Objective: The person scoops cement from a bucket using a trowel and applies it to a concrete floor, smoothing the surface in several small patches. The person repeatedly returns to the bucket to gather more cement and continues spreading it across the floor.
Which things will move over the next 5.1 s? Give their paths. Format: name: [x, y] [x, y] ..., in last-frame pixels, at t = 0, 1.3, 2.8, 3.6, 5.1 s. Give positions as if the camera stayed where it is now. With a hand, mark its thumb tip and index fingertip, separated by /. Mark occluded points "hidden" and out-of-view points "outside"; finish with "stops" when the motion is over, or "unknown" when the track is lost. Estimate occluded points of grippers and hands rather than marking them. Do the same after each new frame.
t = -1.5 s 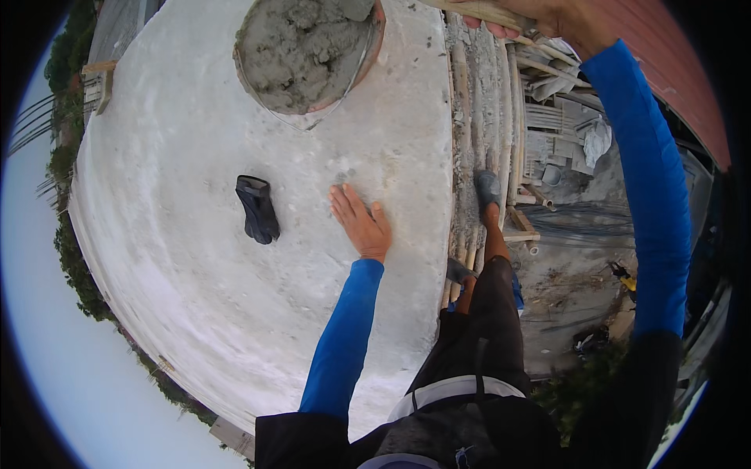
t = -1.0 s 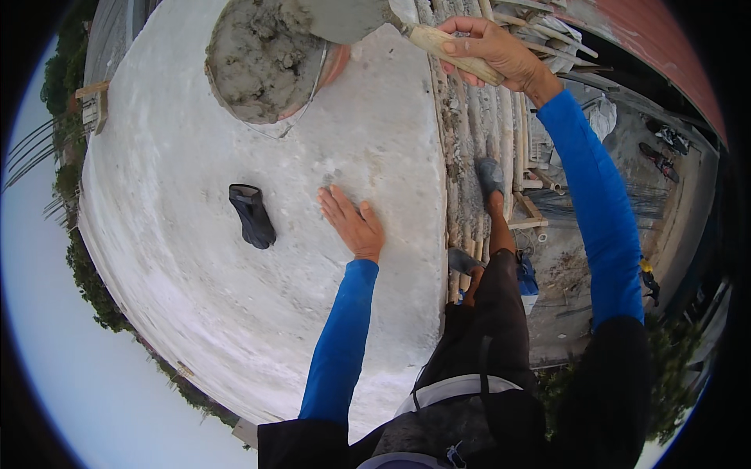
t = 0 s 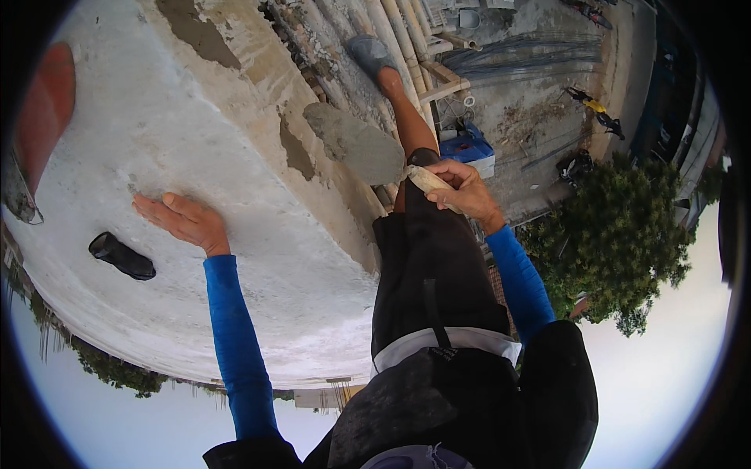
steel trowel with wooden handle: [381, 161] [310, 219] [304, 232] [370, 192] [346, 183]
right hand: [429, 196]/[425, 172] [354, 271]/[361, 227] [355, 293]/[358, 247] [414, 233]/[416, 198] [393, 215]/[395, 190]

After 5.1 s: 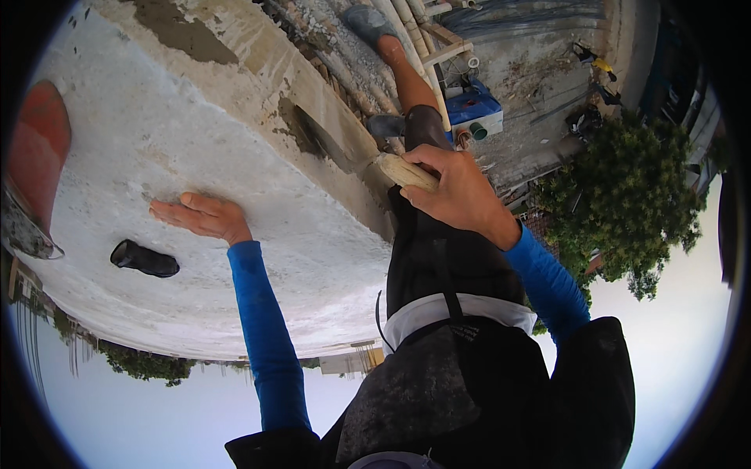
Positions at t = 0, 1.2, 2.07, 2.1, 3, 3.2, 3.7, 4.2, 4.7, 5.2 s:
steel trowel with wooden handle: [359, 162] [323, 209] [353, 187] [350, 189] [335, 114] [315, 148] [348, 134] [365, 167] [375, 176] [377, 175]
right hand: [408, 190]/[408, 165] [386, 257]/[390, 216] [406, 227]/[406, 193] [405, 228]/[404, 193] [390, 149]/[391, 114] [376, 202]/[370, 163] [404, 162]/[404, 131] [415, 203]/[415, 167] [414, 212]/[420, 184] [428, 208]/[429, 177]

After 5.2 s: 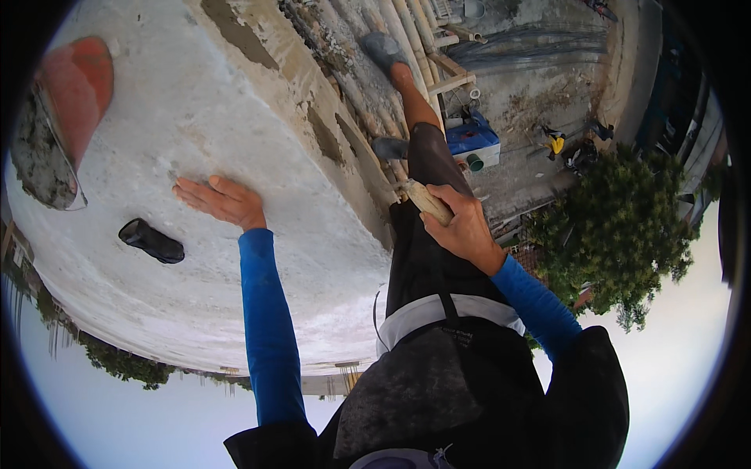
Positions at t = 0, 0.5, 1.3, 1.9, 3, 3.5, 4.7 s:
steel trowel with wooden handle: [385, 183] [381, 217] [365, 177] [369, 170] [326, 5] hidden hidden
right hand: [428, 215]/[430, 187] [428, 251]/[431, 219] [406, 221]/[415, 192] [400, 208]/[407, 180] [445, 99]/[425, 16] unknown

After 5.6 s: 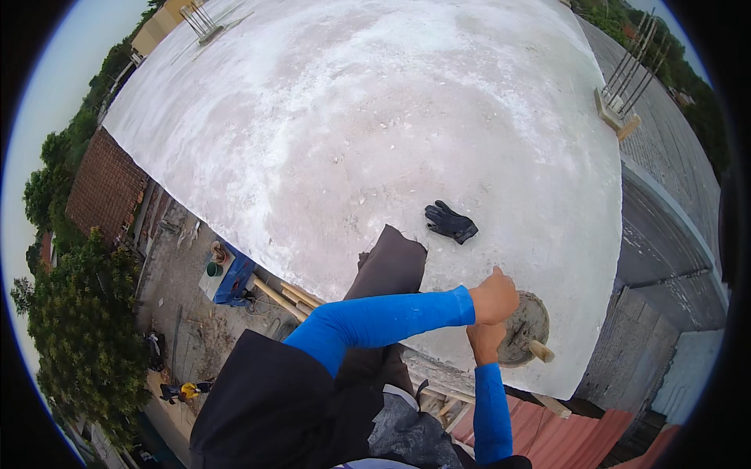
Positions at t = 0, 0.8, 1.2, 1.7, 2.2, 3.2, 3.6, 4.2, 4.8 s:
steel trowel with wooden handle: [532, 346] [532, 346] [532, 346] [532, 346] [532, 346] [526, 343] [558, 322] hidden hidden
orange cement bucket with wire handle: [516, 328] [516, 328] [516, 328] [516, 328] [513, 329] [514, 324] [543, 292] [554, 87] [508, 7]
left hand: [492, 311]/[503, 296] [520, 293]/[526, 280] [524, 300]/[528, 281] [499, 332]/[494, 324] [484, 387]/[487, 380] [382, 196]/[383, 186] [192, 229]/[184, 225] outside [351, 1]/[346, 7]
right hand: [472, 314]/[481, 309] [506, 319]/[509, 327] [536, 321]/[528, 329] [526, 334]/[520, 343] [536, 346]/[529, 358] [527, 339]/[520, 348] [584, 311]/[574, 321] [594, 86]/[581, 83] [537, 3]/[529, 3]

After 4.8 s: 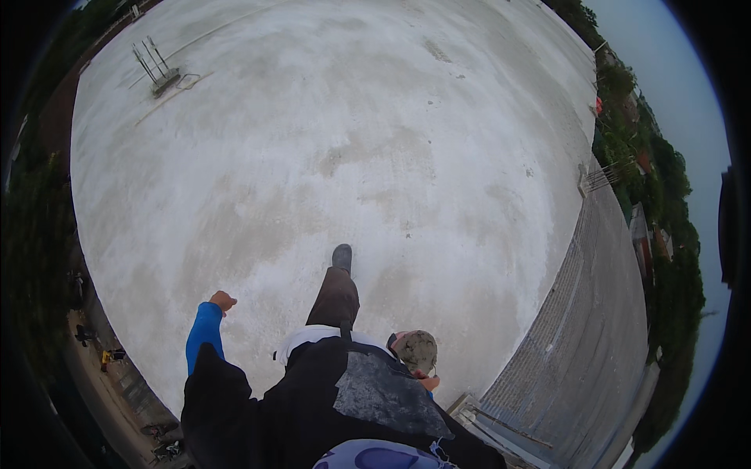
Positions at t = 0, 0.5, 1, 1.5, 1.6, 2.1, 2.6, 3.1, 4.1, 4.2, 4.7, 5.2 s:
steel trowel with wooden handle: hidden hidden hidden hidden hidden hidden hidden hidden [504, 28] [499, 26] [489, 26] [487, 29]
orange cement bucket with wire handle: [413, 352] [450, 266] [476, 209] [510, 157] [512, 150] [514, 131] [535, 95] [524, 68] [498, 31] [493, 28] [484, 27] [483, 28]
left hand: [234, 300]/[228, 306] [330, 152]/[325, 151] [382, 110]/[372, 114] [443, 62]/[439, 64] [456, 56]/[453, 57] [456, 46]/[450, 47] [479, 35]/[476, 36] [471, 21]/[468, 23] [496, 13]/[494, 15] [495, 15]/[493, 17] [493, 23]/[491, 25] [487, 26]/[480, 25]
right hand: [439, 379]/[426, 380] [480, 283]/[470, 282] [502, 217]/[495, 213] [529, 162]/[523, 155] [529, 153]/[524, 148] [526, 131]/[521, 128] [548, 95]/[544, 92] [540, 69]/[537, 67] [502, 27]/[502, 29] [497, 25]/[498, 28] [487, 24]/[487, 26] [492, 30]/[493, 32]

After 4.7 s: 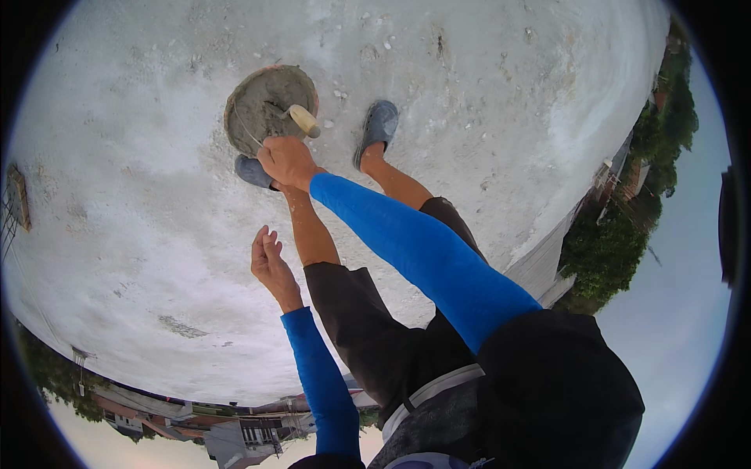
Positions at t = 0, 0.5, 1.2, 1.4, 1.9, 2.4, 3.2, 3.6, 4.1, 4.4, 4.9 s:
steel trowel with wooden handle: [293, 114] [295, 112] [306, 98] [308, 102] [285, 101] [311, 107] [393, 71] [419, 62] [411, 57] [394, 76] [385, 51]
left hand: [265, 236]/[266, 226] [272, 140]/[231, 152] [318, 208]/[308, 203] [387, 255]/[369, 246] [442, 307]/[435, 284] [361, 230]/[356, 205] [324, 207]/[327, 185] [314, 204]/[317, 180] [316, 206]/[321, 181] [315, 209]/[320, 185] [311, 209]/[314, 183]
right hand: [261, 157]/[268, 160] [311, 136]/[326, 122] [333, 120]/[347, 100] [332, 131]/[344, 121] [307, 106]/[304, 99] [340, 123]/[346, 115] [412, 109]/[417, 101] [419, 94]/[432, 87] [429, 77]/[435, 76] [411, 93]/[410, 90] [404, 67]/[403, 62]

